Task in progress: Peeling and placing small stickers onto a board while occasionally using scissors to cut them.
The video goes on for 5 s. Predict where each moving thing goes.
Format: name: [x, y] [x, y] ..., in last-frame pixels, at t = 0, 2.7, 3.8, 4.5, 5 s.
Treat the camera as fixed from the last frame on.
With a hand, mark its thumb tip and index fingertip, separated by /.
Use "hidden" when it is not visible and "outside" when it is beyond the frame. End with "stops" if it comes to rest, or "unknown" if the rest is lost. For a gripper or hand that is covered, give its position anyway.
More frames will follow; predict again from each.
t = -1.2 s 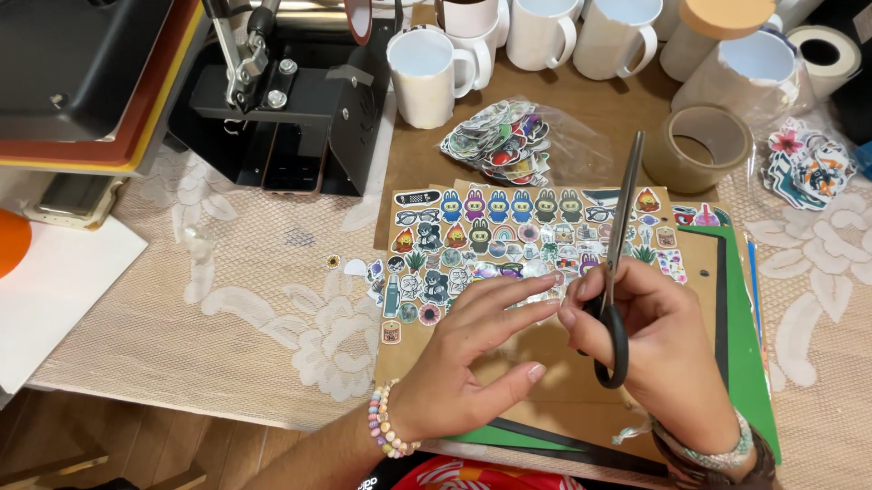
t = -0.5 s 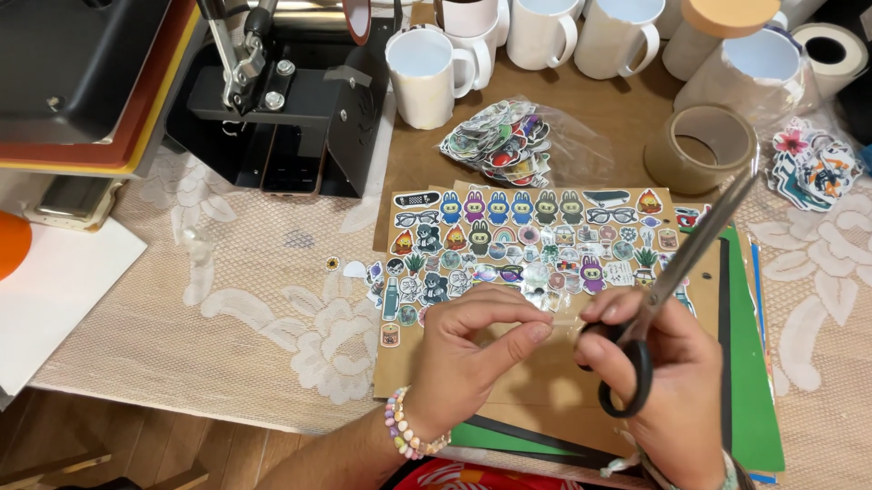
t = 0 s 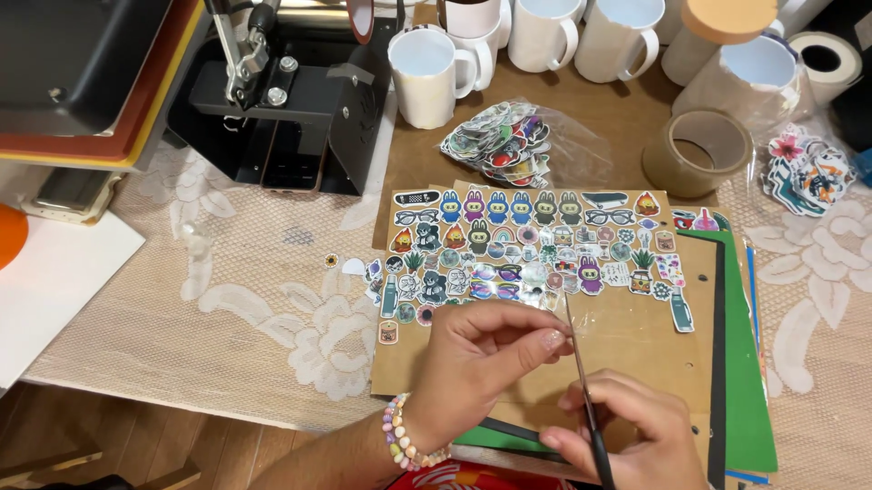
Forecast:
black-handled scissors: [589, 406] hidden [767, 300] stops
rainbow sticker: hidden hidden [529, 424] [620, 296] [574, 300]
left hand: [558, 342]/[563, 330] [413, 407]/[380, 287] [472, 458]/[449, 356] [550, 355]/[577, 254] [536, 320]/[579, 267]

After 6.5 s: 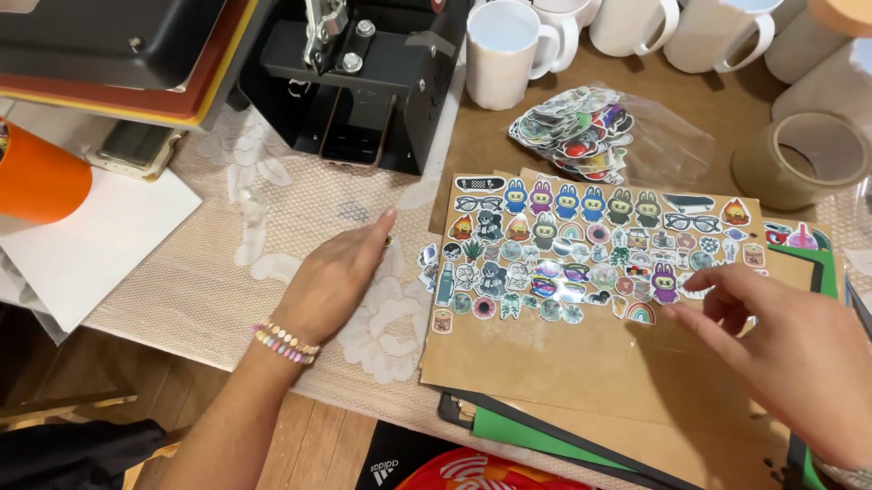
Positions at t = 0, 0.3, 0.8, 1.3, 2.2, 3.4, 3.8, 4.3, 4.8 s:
small round sunflower sticker: [388, 241] [436, 278] [565, 377] [627, 365] [633, 362] [697, 360] [702, 364] stops
small blue-green sticker with white back: [426, 278] [426, 278] [426, 278] [426, 278] [426, 278] [421, 271] [550, 390] [624, 393] [625, 404]
left hand: [371, 260]/[386, 214] [372, 252]/[387, 205] [556, 372]/[558, 276] [570, 373]/[598, 344] [582, 383]/[607, 369] [418, 279]/[369, 204] [535, 392]/[552, 285] [588, 391]/[595, 357] [592, 395]/[621, 396]
right hand: [680, 310]/[703, 294] [680, 329]/[696, 312] [550, 389]/[559, 347] [616, 383]/[605, 342] [628, 380]/[597, 345] [699, 380]/[706, 369] [565, 414]/[581, 363] [634, 412]/[597, 374] [631, 403]/[588, 402]

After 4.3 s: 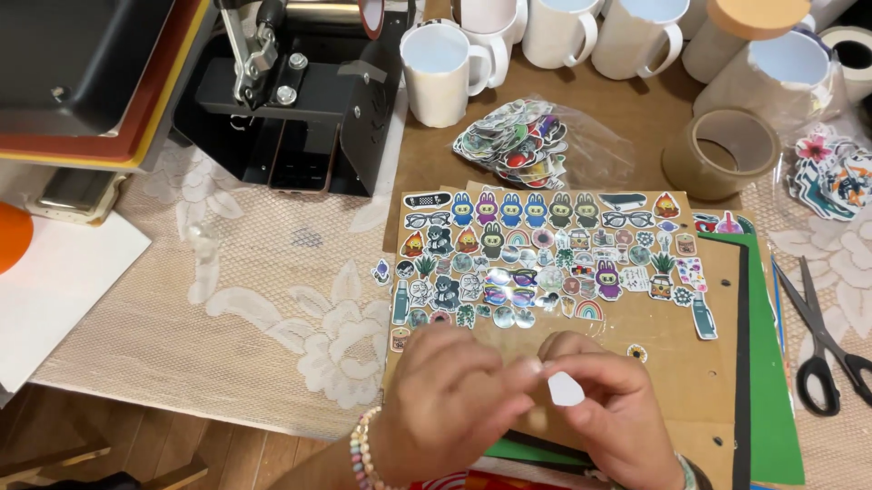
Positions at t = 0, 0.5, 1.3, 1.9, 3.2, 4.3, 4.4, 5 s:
small blue-green sticker with white back: [564, 389] [564, 400] [526, 338] [542, 383] [554, 335] [544, 320] [546, 322] hidden
left hand: [526, 391]/[527, 358] [533, 395]/[556, 393] [521, 356]/[526, 340] [535, 384]/[538, 364] [521, 371]/[522, 348] [526, 369]/[531, 352] [527, 372]/[533, 351] [533, 395]/[537, 340]
right hand: [570, 407]/[539, 374] [567, 398]/[531, 402] [563, 375]/[545, 363] [547, 386]/[555, 393] [551, 347]/[562, 328] [543, 331]/[552, 316] [539, 338]/[552, 320] [481, 234]/[483, 223]

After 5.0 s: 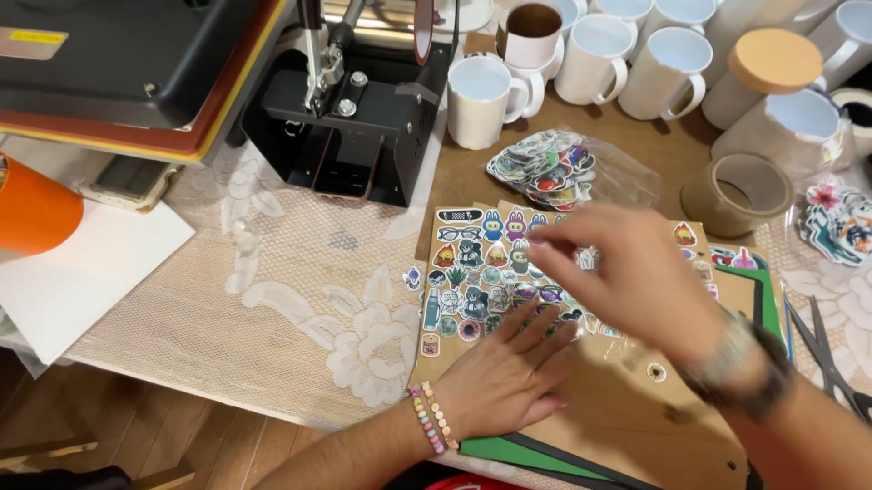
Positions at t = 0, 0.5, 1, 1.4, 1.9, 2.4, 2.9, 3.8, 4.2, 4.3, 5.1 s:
strip of clear tape: [416, 91] [414, 90] [411, 92] [426, 81] [600, 324] [658, 367] [653, 428] [641, 384] [636, 389] [632, 387] [652, 395]
left hand: [561, 408]/[568, 354] [551, 401]/[567, 346] [537, 360]/[553, 351] [535, 354]/[545, 341] [544, 334]/[541, 353] [636, 381]/[653, 377] [634, 438]/[622, 440] [616, 398]/[622, 382] [606, 392]/[621, 300] [610, 391]/[617, 306] [631, 396]/[646, 353]
right hand: [533, 247]/[532, 238] [435, 91]/[429, 107] [430, 86]/[434, 107] [437, 84]/[438, 91] [653, 321]/[636, 325] [700, 358]/[674, 372] [700, 391]/[650, 369] [669, 402]/[662, 389] [650, 409]/[664, 384] [654, 406]/[665, 383] [702, 415]/[693, 408]

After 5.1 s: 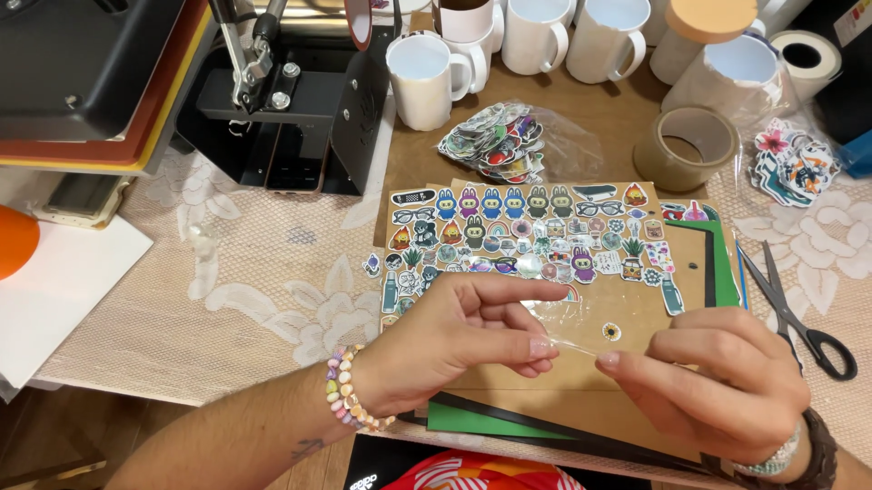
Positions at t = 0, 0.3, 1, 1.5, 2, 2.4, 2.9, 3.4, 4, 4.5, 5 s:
black-handled scissors: [783, 310] [783, 310] [783, 310] [783, 310] [783, 310] [783, 310] [783, 310] [783, 310] [797, 339] [612, 404] [589, 377]
strip of clear tape: [575, 347] [576, 346] [572, 318] [576, 330] [575, 334] [576, 328] [572, 316] [573, 322] [529, 331] [573, 326] [576, 330]
left hand: [547, 349]/[569, 308] [545, 345]/[555, 335] [505, 297]/[511, 263] [547, 340]/[553, 331] [556, 342]/[545, 334] [550, 333]/[552, 317] [550, 336]/[554, 315] [541, 320]/[542, 312] [503, 323]/[501, 315] [550, 330]/[543, 327] [556, 334]/[546, 334]
right hand: [621, 360]/[611, 355] [618, 353]/[611, 349] [617, 333]/[633, 329] [611, 337]/[621, 332] [608, 341]/[615, 336] [601, 341]/[612, 334] [598, 352]/[621, 311] [682, 309]/[692, 280] [796, 374]/[814, 334] [565, 457]/[594, 414] [546, 432]/[570, 384]

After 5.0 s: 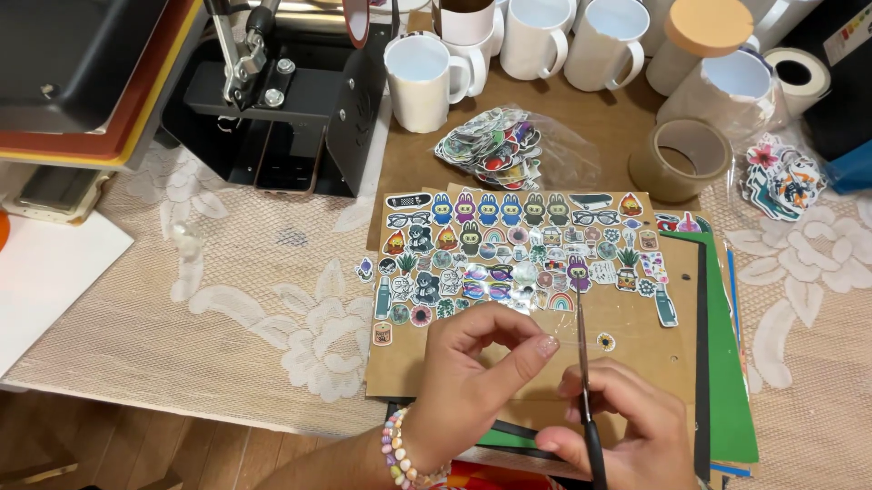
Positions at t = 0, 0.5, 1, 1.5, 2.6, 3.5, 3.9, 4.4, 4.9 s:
black-handled scissors: [585, 388] [590, 381] [592, 340] [582, 364] [781, 328] stops
small round sunflower sticker: [606, 342] [606, 342] [606, 342] hidden [606, 344] [580, 338] [581, 339] [577, 330] hidden
strip of clear tape: [572, 340] [578, 342] [559, 354] hidden hidden [607, 392] hidden hidden hidden
left hand: [552, 344]/[542, 344] [554, 344]/[544, 344] [540, 353]/[533, 304] [560, 339]/[571, 315] [532, 344]/[530, 303] [573, 397]/[582, 389] [555, 388]/[566, 336] [536, 353]/[551, 314] [530, 349]/[492, 254]
right hand: [539, 442]/[563, 393] [542, 434]/[565, 386] [544, 382]/[574, 362] [579, 360]/[585, 337] [613, 361]/[598, 338] [593, 346]/[581, 356] [593, 347]/[584, 344] [579, 351]/[587, 328] [598, 320]/[599, 318]

